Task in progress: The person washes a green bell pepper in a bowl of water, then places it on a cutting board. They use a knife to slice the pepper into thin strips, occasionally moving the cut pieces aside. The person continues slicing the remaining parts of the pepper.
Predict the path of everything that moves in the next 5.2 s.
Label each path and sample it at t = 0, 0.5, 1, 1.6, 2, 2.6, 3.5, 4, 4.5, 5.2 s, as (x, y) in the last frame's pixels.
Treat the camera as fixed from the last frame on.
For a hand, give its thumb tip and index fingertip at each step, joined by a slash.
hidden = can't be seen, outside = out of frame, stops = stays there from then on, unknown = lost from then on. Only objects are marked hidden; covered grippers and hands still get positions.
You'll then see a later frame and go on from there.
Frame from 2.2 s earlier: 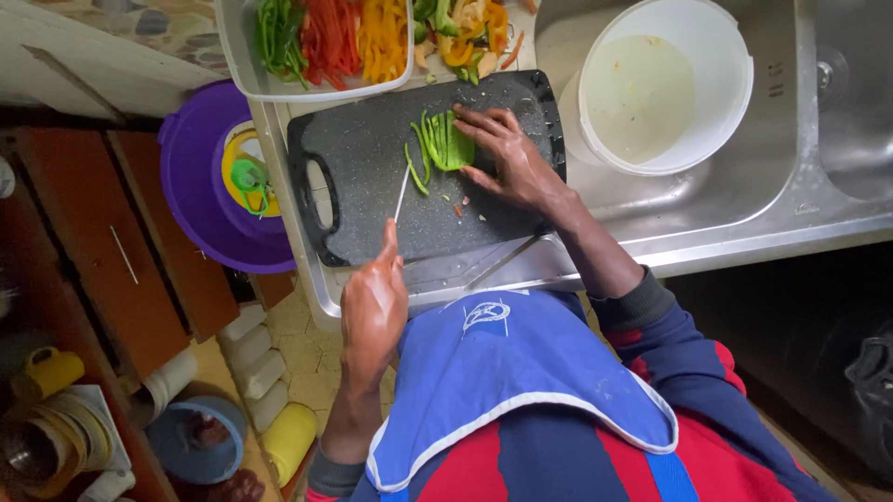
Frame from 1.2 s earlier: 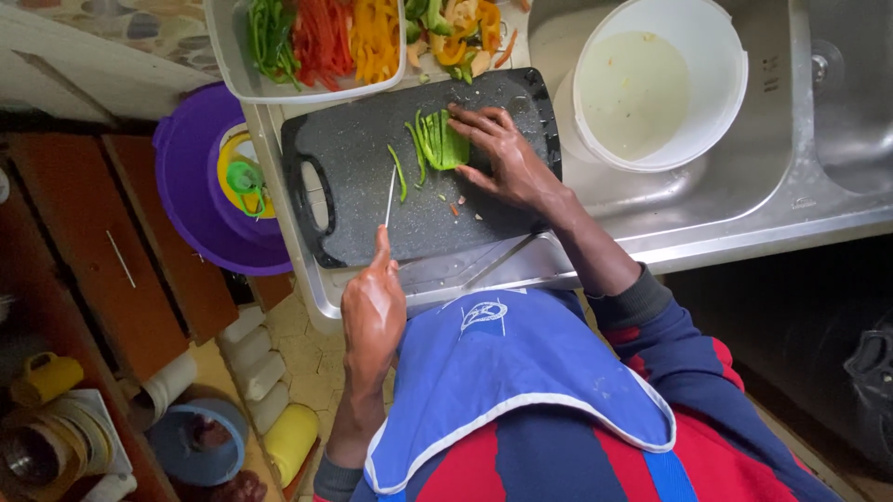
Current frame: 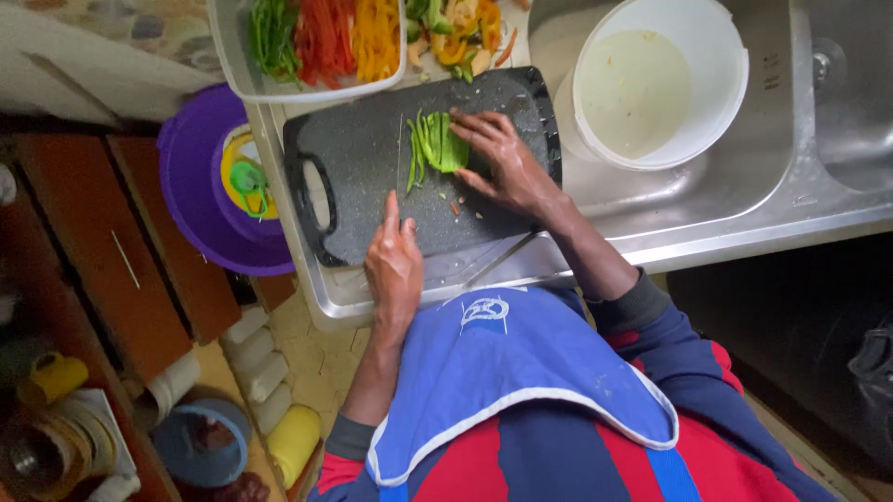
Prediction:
black-handled kitchen knife: (395, 187) (412, 141) (435, 176) (440, 158) (436, 191) (432, 210) (440, 164) (430, 222) (440, 169) (442, 182)
left hand: (406, 222)/(391, 194) (408, 174)/(399, 149) (432, 221)/(431, 178) (441, 209)/(441, 158) (434, 250)/(432, 197) (430, 260)/(423, 217) (439, 211)/(440, 164) (427, 272)/(424, 229) (441, 215)/(440, 171) (441, 234)/(436, 186)

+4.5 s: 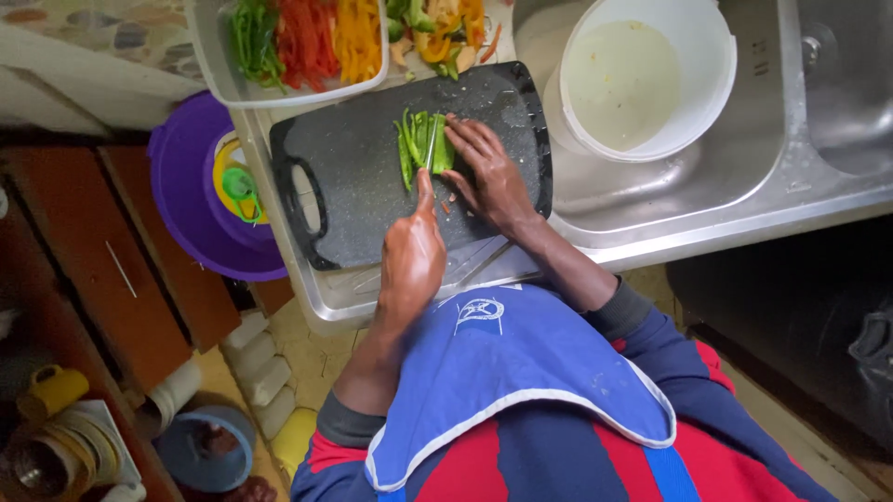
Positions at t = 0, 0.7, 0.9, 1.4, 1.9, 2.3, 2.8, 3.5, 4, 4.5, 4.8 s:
black-handled kitchen knife: (427, 172) (430, 185) (424, 213) (426, 187) (432, 161) (432, 168) (422, 220) (432, 171) (434, 169) (422, 226) (431, 193)
left hand: (430, 218)/(427, 173) (431, 237)/(424, 189) (421, 273)/(422, 217) (429, 236)/(424, 189) (434, 205)/(430, 158) (431, 214)/(430, 167) (424, 273)/(422, 226) (433, 215)/(430, 173) (431, 215)/(431, 170) (419, 274)/(419, 230) (432, 239)/(425, 198)

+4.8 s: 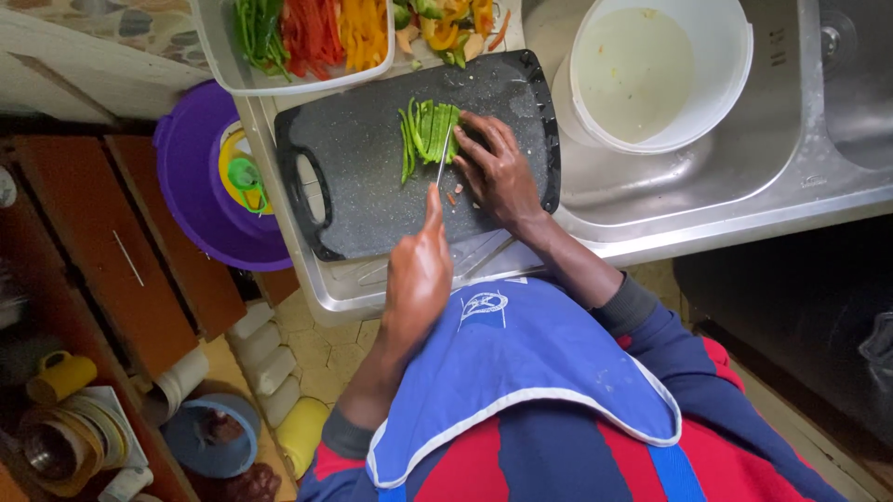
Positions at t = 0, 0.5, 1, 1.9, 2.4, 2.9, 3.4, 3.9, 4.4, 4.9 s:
black-handled kitchen knife: (437, 184) (442, 158) (435, 198) (443, 166) (443, 162) (432, 220) (441, 173) (445, 164) (446, 162) (441, 184)
left hand: (437, 231)/(430, 189) (441, 204)/(440, 160) (431, 255)/(431, 206) (440, 212)/(439, 169) (441, 209)/(442, 163) (431, 273)/(428, 226) (441, 220)/(441, 174) (443, 211)/(444, 168) (444, 214)/(443, 165) (440, 241)/(438, 187)

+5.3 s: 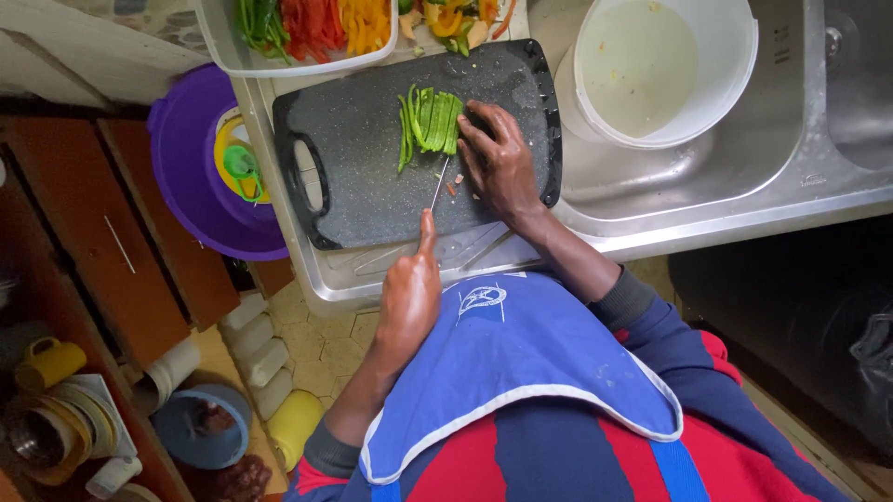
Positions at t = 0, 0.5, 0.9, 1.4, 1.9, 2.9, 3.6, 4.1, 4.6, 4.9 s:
black-handled kitchen knife: (431, 209) (375, 183) (356, 151) (352, 163) stops
sliced green bell pepper: (431, 121) (431, 121) (431, 121) (439, 120) (447, 108) (453, 111) (464, 116) (460, 121) (452, 140) (442, 135)
left hand: (429, 265)/(428, 214) (387, 227)/(373, 188) (352, 192)/(349, 160) (420, 131)/(405, 108) (448, 127)/(421, 89) (468, 137)/(434, 91) (476, 142)/(451, 96) (471, 145)/(447, 101) (461, 146)/(457, 129) (443, 140)/(443, 122)
right hand: (461, 140)/(458, 121) (463, 144)/(461, 113) (470, 153)/(479, 113) (476, 132)/(478, 106) (480, 120)/(478, 98) (480, 109)/(486, 101) (495, 114)/(482, 109) (485, 122)/(469, 114) (492, 132)/(470, 132) (490, 130)/(472, 129)

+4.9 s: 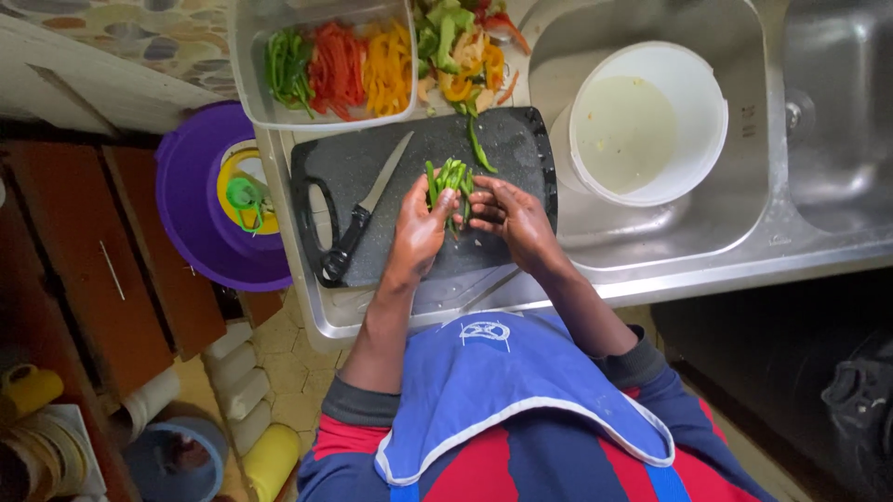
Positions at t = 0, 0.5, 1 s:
sliced green bell pepper: (451, 185) (275, 32) (279, 58)
left hand: (451, 190)/(451, 173) (251, 18)/(271, 39) (281, 141)/(293, 141)

